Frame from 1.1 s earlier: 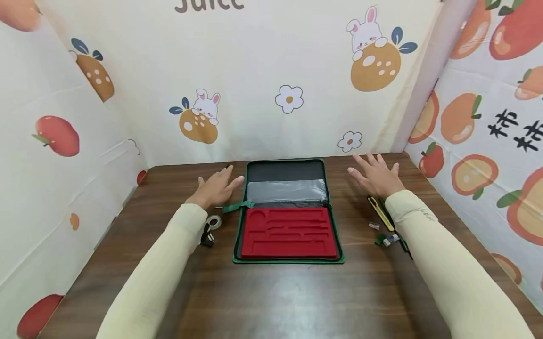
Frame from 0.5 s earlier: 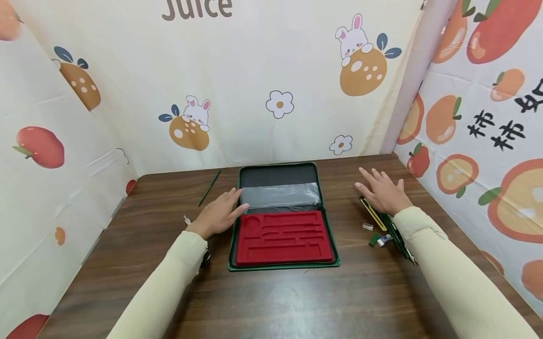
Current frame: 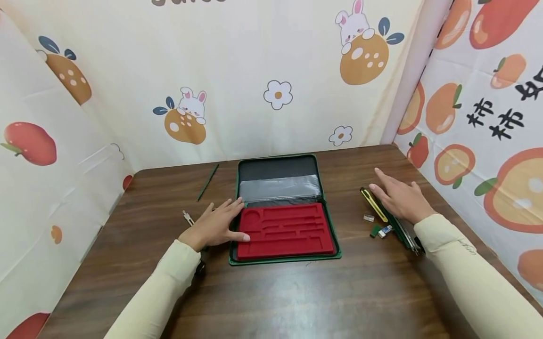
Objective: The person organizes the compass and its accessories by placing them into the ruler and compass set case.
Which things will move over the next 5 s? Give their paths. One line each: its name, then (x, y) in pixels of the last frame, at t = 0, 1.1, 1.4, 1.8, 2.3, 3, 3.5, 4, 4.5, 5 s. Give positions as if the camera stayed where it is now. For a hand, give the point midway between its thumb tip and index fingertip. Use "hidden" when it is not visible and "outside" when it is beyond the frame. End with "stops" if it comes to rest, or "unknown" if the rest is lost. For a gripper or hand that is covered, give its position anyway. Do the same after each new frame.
yellow utility knife: (373, 204) (373, 204) (372, 205) (373, 207) (369, 201) (354, 181) (336, 171) (318, 176) (302, 184) (292, 201)
right hand: (375, 178) (371, 207) (373, 206) (373, 204) (370, 197) (353, 174) (338, 166) (320, 171) (303, 189) (293, 205)

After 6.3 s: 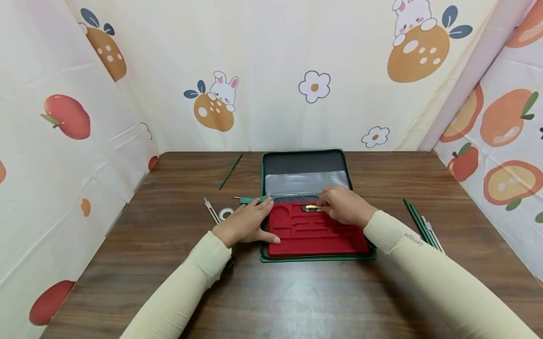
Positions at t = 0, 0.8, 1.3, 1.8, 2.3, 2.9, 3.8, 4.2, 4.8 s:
small silver sharpener: (400, 230) (400, 230) (400, 230) (400, 230) (400, 230) (398, 226) (368, 207) (341, 201) (300, 206)
right hand: (320, 210) (334, 206) (376, 209) (401, 213) (401, 223) (398, 227) (369, 208) (339, 198) (296, 204)

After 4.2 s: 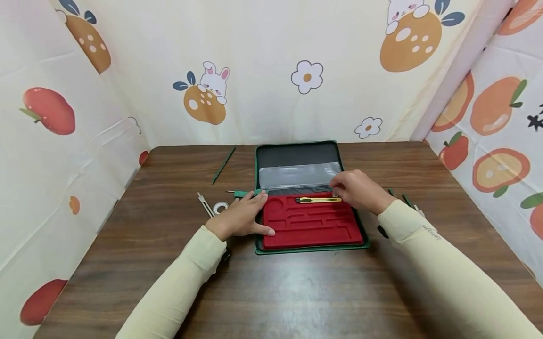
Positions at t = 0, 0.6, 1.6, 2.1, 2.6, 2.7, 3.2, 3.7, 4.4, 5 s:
small silver sharpener: (334, 193) (294, 199) stops
right hand: (333, 190) (290, 197) (287, 200) (287, 197) (289, 199) (290, 199) (312, 191) (369, 190) (407, 207) (409, 215)

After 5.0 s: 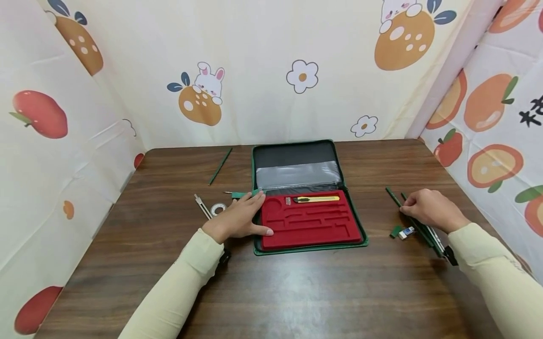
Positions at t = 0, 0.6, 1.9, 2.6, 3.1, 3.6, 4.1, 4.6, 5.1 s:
green pencil: (406, 215) (403, 202) (321, 217) (306, 230) (305, 232) (305, 230) (309, 229) stops
right hand: (406, 212) (407, 200) (322, 222) (306, 237) (305, 239) (306, 237) (318, 231) (377, 215) (415, 223)

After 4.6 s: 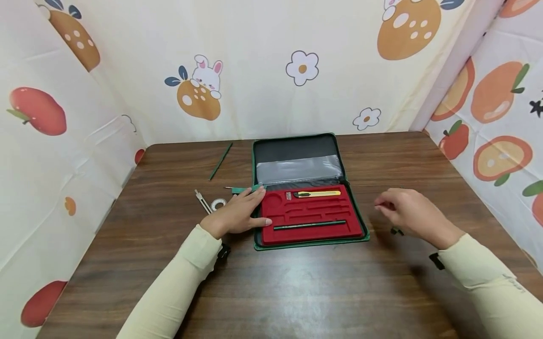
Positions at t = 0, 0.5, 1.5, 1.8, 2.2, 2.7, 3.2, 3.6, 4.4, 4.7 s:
green pencil: (425, 219) (425, 219) (422, 218) (422, 217) (410, 207) (383, 196) (351, 192) (334, 194) (313, 221) (306, 225)
right hand: (378, 211) (418, 219) (426, 222) (424, 221) (416, 214) (387, 201) (357, 196) (338, 199) (316, 226) (314, 232)

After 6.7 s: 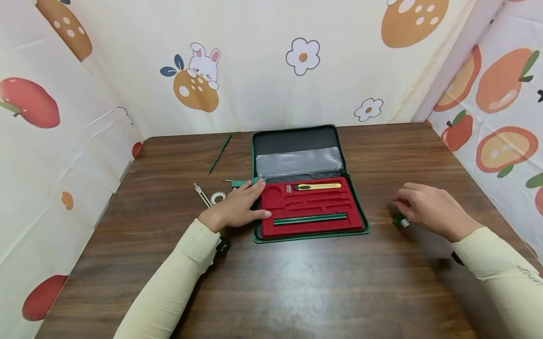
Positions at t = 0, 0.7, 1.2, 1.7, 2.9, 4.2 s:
long silver compass: (437, 213) (437, 213) (441, 214) (427, 209) (336, 186) (311, 192)
right hand: (397, 209) (428, 201) (430, 203) (420, 196) (350, 164) (332, 185)

